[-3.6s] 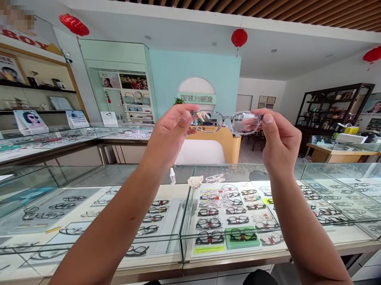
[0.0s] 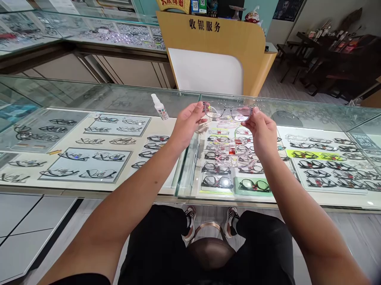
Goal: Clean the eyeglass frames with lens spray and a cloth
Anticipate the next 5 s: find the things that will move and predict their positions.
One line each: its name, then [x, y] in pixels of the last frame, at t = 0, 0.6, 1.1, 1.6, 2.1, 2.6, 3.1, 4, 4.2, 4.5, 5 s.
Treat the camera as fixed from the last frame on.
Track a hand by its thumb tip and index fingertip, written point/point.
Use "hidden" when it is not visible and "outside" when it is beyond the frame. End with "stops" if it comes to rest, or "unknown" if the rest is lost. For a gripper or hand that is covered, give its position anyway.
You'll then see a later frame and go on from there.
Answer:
translucent purple-gray eyeglasses: [229, 112] [226, 112] [227, 113] [225, 117] [219, 117] [219, 126] [228, 119] [225, 121] [224, 119] [233, 118] [236, 121]
left hand: [203, 101]/[208, 106] [203, 99]/[208, 106] [203, 100]/[205, 109] [204, 106]/[206, 109] [201, 105]/[208, 108] [215, 112]/[220, 119] [217, 117]/[214, 123] [226, 127]/[221, 129] [222, 125]/[219, 127] [227, 128]/[225, 127] [235, 130]/[231, 128]
right hand: [254, 108]/[242, 114] [252, 110]/[237, 112] [253, 109]/[238, 114] [250, 112]/[237, 116] [241, 117]/[234, 114] [225, 131]/[223, 127] [229, 126]/[229, 121] [228, 129]/[230, 132] [238, 122]/[239, 127] [272, 102]/[275, 122] [272, 104]/[278, 119]

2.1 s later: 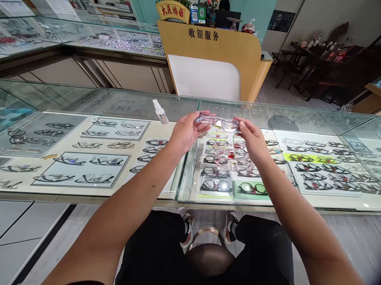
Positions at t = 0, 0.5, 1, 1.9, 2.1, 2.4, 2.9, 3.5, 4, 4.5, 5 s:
translucent purple-gray eyeglasses: [218, 122] [219, 130] [228, 124] [224, 126] [223, 124] [233, 123] [236, 125] [232, 122] stops
clear pale pink eyeglasses: [232, 123] [232, 123] [232, 123] [232, 123] [232, 123] [232, 123] [232, 123] [236, 123] [240, 123] [224, 119] [225, 118]
left hand: [201, 110]/[208, 114] [215, 117]/[220, 124] [217, 122]/[214, 128] [225, 132]/[220, 134] [222, 130]/[219, 132] [226, 133]/[224, 132] [234, 134]/[230, 132] [229, 129]/[228, 127] [235, 127]/[235, 127] [222, 123]/[218, 123] [222, 122]/[220, 125]
right hand: [239, 122]/[233, 120] [224, 135]/[222, 132] [229, 131]/[228, 126] [227, 134]/[229, 137] [237, 127]/[238, 132] [269, 108]/[271, 127] [269, 110]/[274, 124] [276, 102]/[271, 124] [269, 105]/[255, 122] [239, 123]/[240, 131] [233, 133]/[231, 133]

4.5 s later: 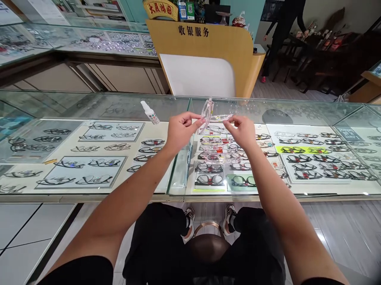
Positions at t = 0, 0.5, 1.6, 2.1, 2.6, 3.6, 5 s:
clear pale pink eyeglasses: [206, 116] [212, 114] [210, 118] [209, 116] [213, 122] [190, 108] [232, 112]
left hand: [206, 119]/[203, 119] [205, 119]/[205, 121] [206, 120]/[205, 124] [204, 122]/[201, 127] [214, 129]/[208, 132] [190, 107]/[189, 111] [159, 113]/[145, 106]
right hand: [224, 118]/[227, 126] [222, 129]/[221, 129] [211, 126]/[214, 130] [233, 110]/[237, 108] [210, 123]/[218, 118] [203, 129]/[214, 136] [223, 119]/[223, 116]

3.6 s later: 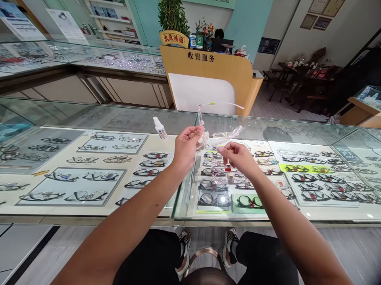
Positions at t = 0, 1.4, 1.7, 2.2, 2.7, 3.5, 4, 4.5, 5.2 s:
clear pale pink eyeglasses: [204, 127] [243, 132] [246, 129] [231, 134] [217, 141] [228, 137] [236, 134] [240, 132] [241, 132]
small white spray bottle: [160, 128] [159, 128] [160, 122] [189, 138] [197, 141] [211, 151] [176, 123] [163, 126] [160, 128]
left hand: [206, 127]/[202, 129] [169, 129]/[156, 122] [172, 124]/[164, 121] [177, 112]/[194, 145] [208, 132]/[203, 146] [223, 146]/[211, 156] [187, 122]/[183, 125] [173, 130]/[169, 126] [201, 147]/[199, 149]
right hand: [217, 148]/[226, 155] [235, 139]/[235, 135] [241, 136]/[240, 133] [230, 144]/[223, 139] [222, 152]/[213, 150] [231, 141]/[221, 140] [239, 136]/[230, 134] [244, 134]/[235, 133] [244, 133]/[236, 133]

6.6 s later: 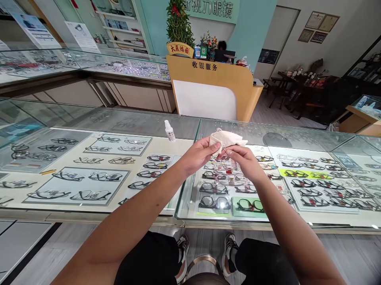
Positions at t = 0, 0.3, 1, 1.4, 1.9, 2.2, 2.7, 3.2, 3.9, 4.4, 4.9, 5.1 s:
clear pale pink eyeglasses: [223, 147] [221, 149] [220, 151] [221, 150] [227, 144] [231, 142] [239, 159] [238, 160] [228, 146] stops
cream cleaning cloth: [225, 140] [226, 145] [223, 143] [220, 142] [216, 139] [209, 129] [221, 125] [227, 130] [222, 173] [225, 166] stops
left hand: [224, 144]/[222, 149] [220, 137]/[219, 148] [216, 134]/[220, 144] [224, 144]/[223, 142] [209, 128]/[214, 133] [207, 129]/[211, 128] [215, 148]/[229, 133] [215, 150]/[233, 141] [234, 158]/[229, 157] [232, 163]/[232, 154] [231, 151]/[227, 158] [233, 154]/[229, 156]
right hand: [226, 151]/[219, 155] [219, 157]/[214, 160] [219, 155]/[214, 160] [222, 153]/[217, 159] [232, 146]/[225, 149] [235, 144]/[227, 148] [240, 142]/[230, 155] [246, 147]/[226, 158] [232, 150]/[230, 148] [233, 146]/[231, 145] stops

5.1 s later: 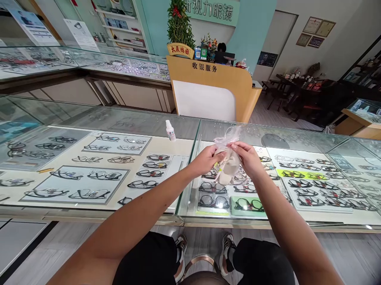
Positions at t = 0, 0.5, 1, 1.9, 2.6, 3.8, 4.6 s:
clear pale pink eyeglasses: [229, 145] [228, 146] [235, 158] [238, 157] [253, 136] [230, 143] [230, 143]
cream cleaning cloth: [227, 165] [227, 166] [222, 148] [218, 140] [212, 144] [231, 159] [229, 159]
left hand: [233, 153]/[228, 155] [231, 150]/[225, 158] [215, 148]/[224, 148] [211, 136]/[216, 131] [208, 129]/[209, 134] [234, 152]/[233, 153] [228, 147]/[231, 153]
right hand: [231, 145]/[229, 147] [231, 147]/[228, 147] [234, 145]/[230, 157] [237, 148]/[241, 154] [255, 134]/[253, 138] [231, 147]/[229, 150] [232, 146]/[229, 148]

